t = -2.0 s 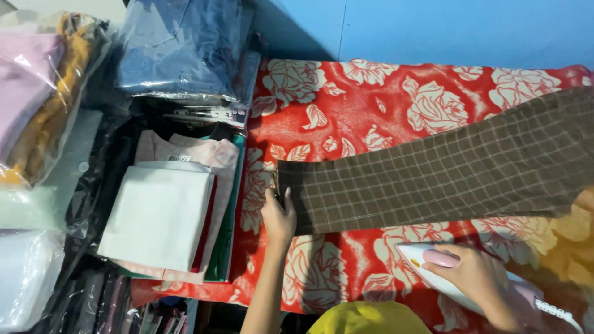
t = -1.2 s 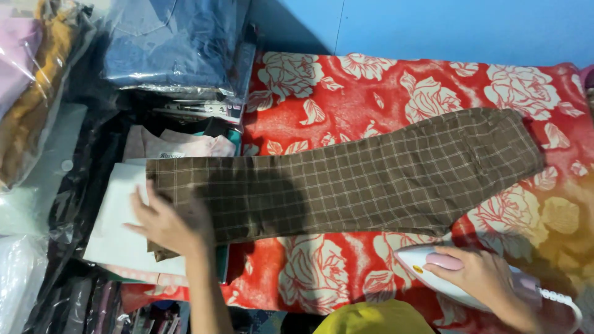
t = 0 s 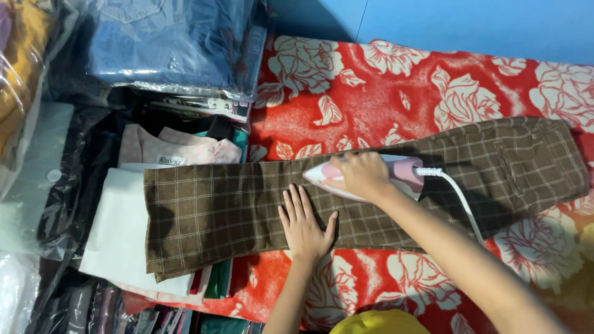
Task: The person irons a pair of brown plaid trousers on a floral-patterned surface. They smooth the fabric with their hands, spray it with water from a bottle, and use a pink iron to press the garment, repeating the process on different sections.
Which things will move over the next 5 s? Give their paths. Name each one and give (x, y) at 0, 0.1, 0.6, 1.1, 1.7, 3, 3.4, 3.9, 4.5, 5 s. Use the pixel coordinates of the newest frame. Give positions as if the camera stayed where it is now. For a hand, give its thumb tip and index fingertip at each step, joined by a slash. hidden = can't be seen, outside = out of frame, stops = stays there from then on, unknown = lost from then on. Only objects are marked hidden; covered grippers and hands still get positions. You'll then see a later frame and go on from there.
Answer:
pink and white iron: (364, 176) (368, 172) (393, 200) (405, 211) (423, 223) (437, 180) (424, 183) (398, 183) (402, 218) (401, 215)
left hand: (338, 215)/(301, 189) (338, 215)/(301, 188) (316, 210)/(299, 187) (314, 210)/(299, 189) (311, 211)/(299, 190) (353, 210)/(330, 182) (353, 211)/(329, 184) (324, 210)/(308, 187) stops
right hand: (328, 184)/(334, 164) (326, 162)/(342, 149) (351, 213)/(362, 204) (363, 218)/(373, 209) (382, 237)/(389, 220) (398, 178)/(411, 167) (384, 171)/(403, 160) (355, 176)/(373, 162) (365, 250)/(371, 227) (361, 234)/(368, 214)

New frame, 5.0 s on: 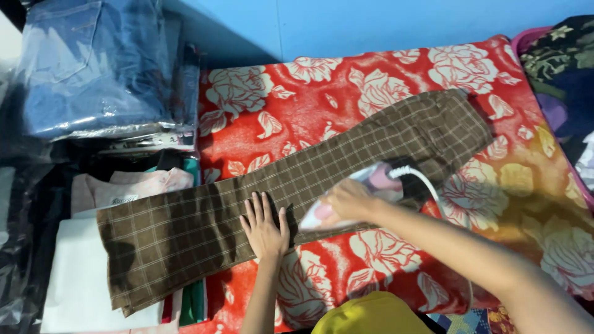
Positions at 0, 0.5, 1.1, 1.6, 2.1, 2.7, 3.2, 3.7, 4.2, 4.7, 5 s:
pink and white iron: (353, 198) (410, 195) (414, 201) (420, 190) (445, 164) (429, 159) (424, 154) (398, 159) (448, 161) (453, 157) (456, 159)
left hand: (283, 210)/(264, 194) (285, 213)/(263, 194) (291, 212)/(264, 194) (289, 203)/(262, 194) (374, 208)/(343, 179) (372, 207)/(343, 179) stops
right hand: (323, 224)/(326, 204) (375, 212)/(375, 194) (374, 230)/(376, 209) (372, 178)/(388, 176) (405, 148)/(412, 138) (391, 152)/(394, 143) (390, 135)/(398, 128) (361, 144)/(371, 138) (415, 136)/(430, 132) (431, 128)/(445, 126) (437, 127)/(451, 129)

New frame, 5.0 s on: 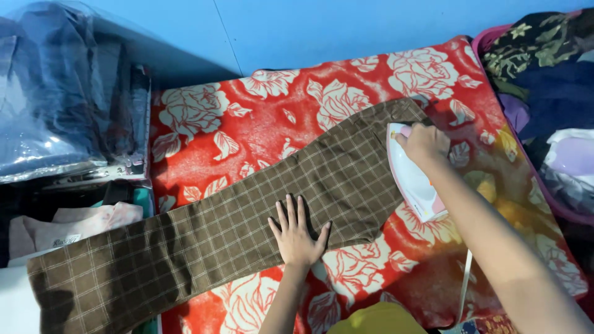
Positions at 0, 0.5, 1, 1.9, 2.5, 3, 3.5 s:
brown plaid trousers: (256, 221) (256, 221) (256, 221) (271, 216) (387, 182) (411, 153) (375, 158)
pink and white iron: (418, 171) (371, 185) (402, 208) (486, 241) stops
left hand: (329, 226)/(300, 198) (328, 227)/(299, 198) (327, 226)/(296, 199) (213, 286)/(203, 257) (213, 268)/(217, 235) (254, 245)/(253, 250) (217, 268)/(217, 258)
right hand: (399, 135)/(414, 136) (340, 163)/(352, 157) (373, 184)/(384, 170) (420, 153)/(432, 156) (540, 100)/(545, 119) (567, 26)/(558, 28) (342, 254)/(349, 244)

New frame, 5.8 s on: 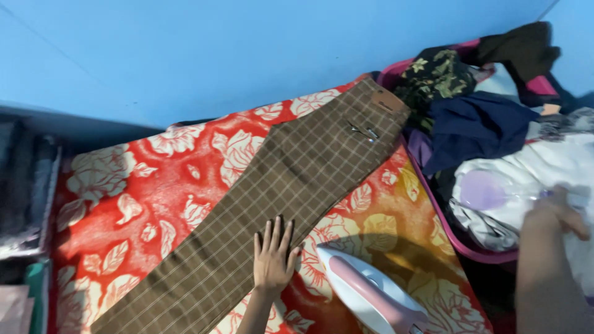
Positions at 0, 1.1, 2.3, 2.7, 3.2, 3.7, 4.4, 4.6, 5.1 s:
purple spray bottle: (506, 193) outside outside (356, 287) outside outside outside (475, 271) (486, 193)
left hand: (298, 250)/(291, 223) outside outside (237, 312)/(202, 296) (232, 320)/(201, 300) outside/(252, 330) (218, 303)/(201, 289) (229, 294)/(204, 278) (243, 287)/(203, 271)
right hand: (574, 252)/(541, 214) outside (331, 268)/(330, 257) (376, 213)/(384, 197) (362, 263)/(361, 257) outside (392, 264)/(381, 258) (519, 207)/(508, 209) (477, 193)/(513, 194)

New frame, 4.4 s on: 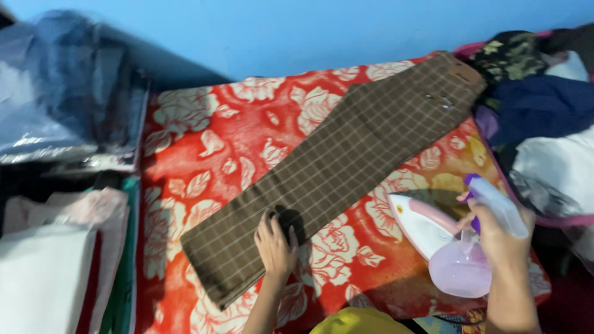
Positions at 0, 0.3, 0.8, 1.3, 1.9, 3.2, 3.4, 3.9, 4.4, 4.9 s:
pink and white iron: (434, 234) (434, 234) (434, 234) (427, 243) (229, 232) (232, 233) (240, 245) (251, 235) (247, 238) (232, 228)
purple spray bottle: (471, 249) (546, 222) (554, 171) hidden hidden hidden hidden hidden hidden hidden
left hand: (291, 227)/(277, 214) (300, 222)/(279, 206) (311, 220)/(278, 201) (277, 235)/(244, 219) (230, 272)/(190, 258) (192, 249)/(195, 234) (196, 249)/(196, 234) (194, 251)/(194, 234) (194, 251)/(190, 236) (180, 250)/(182, 235)
right hand: (471, 200)/(460, 195) outside/(589, 171) (541, 172)/(581, 176) (416, 210)/(435, 224) (203, 238)/(225, 224) (205, 240)/(223, 227) (218, 266)/(230, 251) (228, 251)/(242, 237) (221, 239)/(239, 226) (205, 234)/(220, 221)

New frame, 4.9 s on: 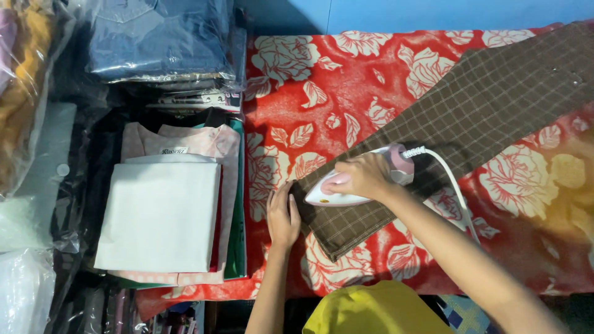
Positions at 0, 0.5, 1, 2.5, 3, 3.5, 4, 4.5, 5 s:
pink and white iron: (362, 179) (367, 183) (381, 200) (452, 156) (439, 133) (408, 128) (388, 140) (382, 147) (369, 154)
left hand: (292, 197)/(294, 182) (300, 195)/(303, 189) (301, 199)/(301, 188) (358, 202)/(337, 175) (362, 204)/(329, 174) (363, 205)/(328, 175) (337, 194)/(311, 178) (322, 196)/(306, 180) (318, 197)/(303, 179)
right hand: (326, 183)/(341, 172) (337, 201)/(347, 185) (353, 222)/(362, 203) (426, 137)/(440, 145) (417, 127)/(429, 130) (380, 124)/(394, 128) (358, 139)/(374, 141) (353, 149)/(366, 149) (338, 153)/(351, 153)

